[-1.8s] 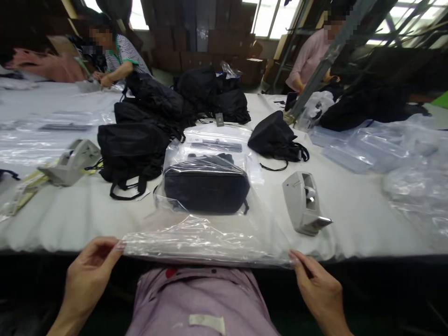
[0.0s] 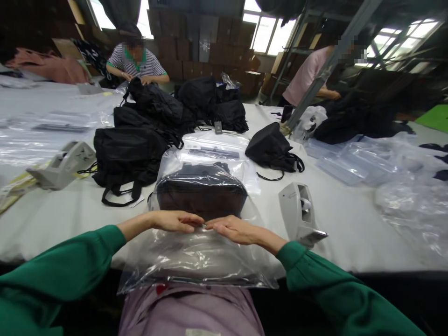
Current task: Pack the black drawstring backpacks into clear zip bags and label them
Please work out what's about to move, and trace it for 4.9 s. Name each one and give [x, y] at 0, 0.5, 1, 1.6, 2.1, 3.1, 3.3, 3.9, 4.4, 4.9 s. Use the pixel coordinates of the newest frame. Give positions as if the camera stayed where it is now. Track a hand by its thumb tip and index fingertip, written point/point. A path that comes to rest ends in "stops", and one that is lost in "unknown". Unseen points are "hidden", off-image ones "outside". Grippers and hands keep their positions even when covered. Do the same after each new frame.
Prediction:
black backpack in clear plastic bag: [201, 198] [202, 197] [201, 199] [202, 195] [203, 190] [202, 192] [201, 192] [202, 190] [208, 185] [205, 188]
left hand: [186, 215]/[186, 206] [146, 241]/[149, 242] [119, 235]/[135, 233] [137, 233]/[152, 231] [143, 188]/[143, 195] [150, 180]/[153, 184] [150, 179]/[152, 182] [150, 180]/[151, 184] [203, 197]/[199, 182] [211, 186]/[212, 185]
right hand: [211, 228]/[202, 230] [247, 222]/[234, 223] [279, 235]/[255, 234] [258, 231]/[247, 224] [267, 201]/[260, 201] [259, 189]/[254, 191] [256, 189]/[255, 189] [249, 193]/[256, 175] [245, 186]/[244, 182] [246, 208]/[242, 198]

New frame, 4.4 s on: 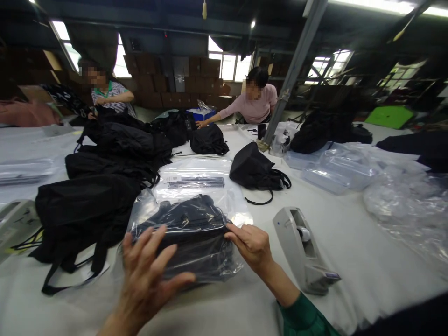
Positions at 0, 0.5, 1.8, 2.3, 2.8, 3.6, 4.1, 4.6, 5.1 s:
black backpack in clear plastic bag: [183, 239] [180, 242] [170, 242] [175, 238] [177, 238] [174, 246] [168, 245] [173, 242] [171, 240]
piece of clear tape: hidden hidden hidden [327, 275] [336, 305] [289, 302] [202, 225] [199, 220] hidden
left hand: [175, 265]/[164, 250] [187, 241]/[187, 241] [179, 250]/[199, 245] [179, 253]/[196, 244] [178, 252]/[197, 246] [180, 243]/[198, 240] [184, 244]/[197, 238] stops
right hand: [228, 234]/[227, 226] [231, 273]/[224, 262] [342, 260]/[330, 262] [336, 275]/[335, 282] [338, 302]/[332, 309] [296, 311]/[291, 310] [209, 236]/[215, 236] [209, 230]/[200, 215] [203, 220]/[203, 213]

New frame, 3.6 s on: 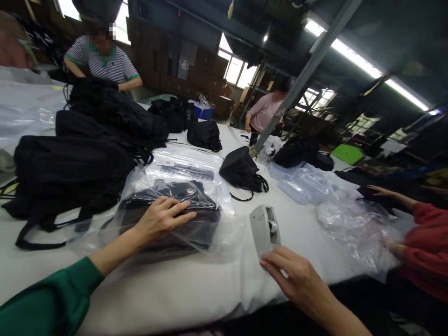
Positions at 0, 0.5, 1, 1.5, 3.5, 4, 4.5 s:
black backpack in clear plastic bag: [170, 217] [163, 214] [167, 211] [167, 208] hidden hidden hidden
piece of clear tape: [260, 260] [200, 201] [197, 197] hidden hidden hidden hidden
piece of clear tape: hidden hidden hidden hidden [281, 246] [283, 273] [291, 276]
right hand: [265, 264]/[260, 266] [205, 210]/[210, 212] [205, 207]/[199, 193] [204, 197]/[202, 192] [282, 243]/[282, 252] [288, 271]/[282, 277] [288, 275]/[287, 279]

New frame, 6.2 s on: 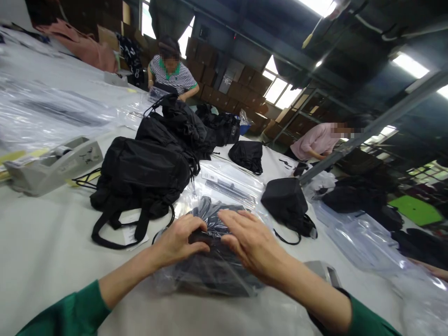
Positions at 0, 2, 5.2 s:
black backpack in clear plastic bag: [214, 252] [275, 308] [207, 238]
black drawstring backpack: [142, 177] [142, 177] [151, 170]
left hand: [207, 246]/[204, 232] outside/[324, 316] [116, 170]/[119, 171]
right hand: [220, 229]/[215, 217] outside [213, 231]/[203, 216]

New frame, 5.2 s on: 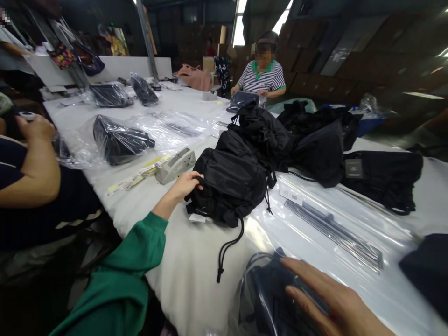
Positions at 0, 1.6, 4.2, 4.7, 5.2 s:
black backpack in clear plastic bag: [283, 299] outside outside stops
black drawstring backpack: [227, 185] [200, 194] hidden [224, 184] [211, 192]
white barcode label: hidden hidden [184, 182] [141, 163] [188, 197]
left hand: [203, 182]/[205, 182] [166, 226]/[177, 210] [184, 181]/[185, 184] [144, 153]/[143, 154] [190, 201]/[189, 206]
right hand: [294, 294]/[280, 264] outside/[286, 302] unknown

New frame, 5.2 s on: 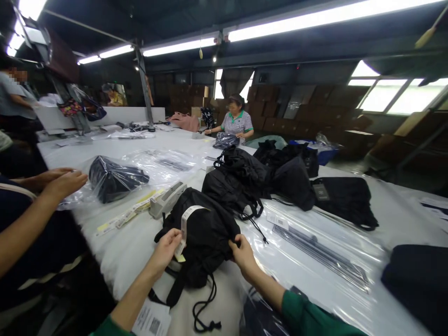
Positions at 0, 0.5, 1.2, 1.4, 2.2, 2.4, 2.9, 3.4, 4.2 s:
black drawstring backpack: [204, 221] [194, 228] stops
white barcode label: [184, 227] [264, 268] outside outside outside outside outside [319, 316] outside
yellow label backing strip: hidden hidden hidden hidden hidden outside [291, 298] [323, 302] outside
left hand: [186, 230]/[184, 235] [262, 284]/[259, 271] outside outside outside outside [267, 266]/[250, 281] [277, 279]/[268, 264] [329, 333]/[311, 310]

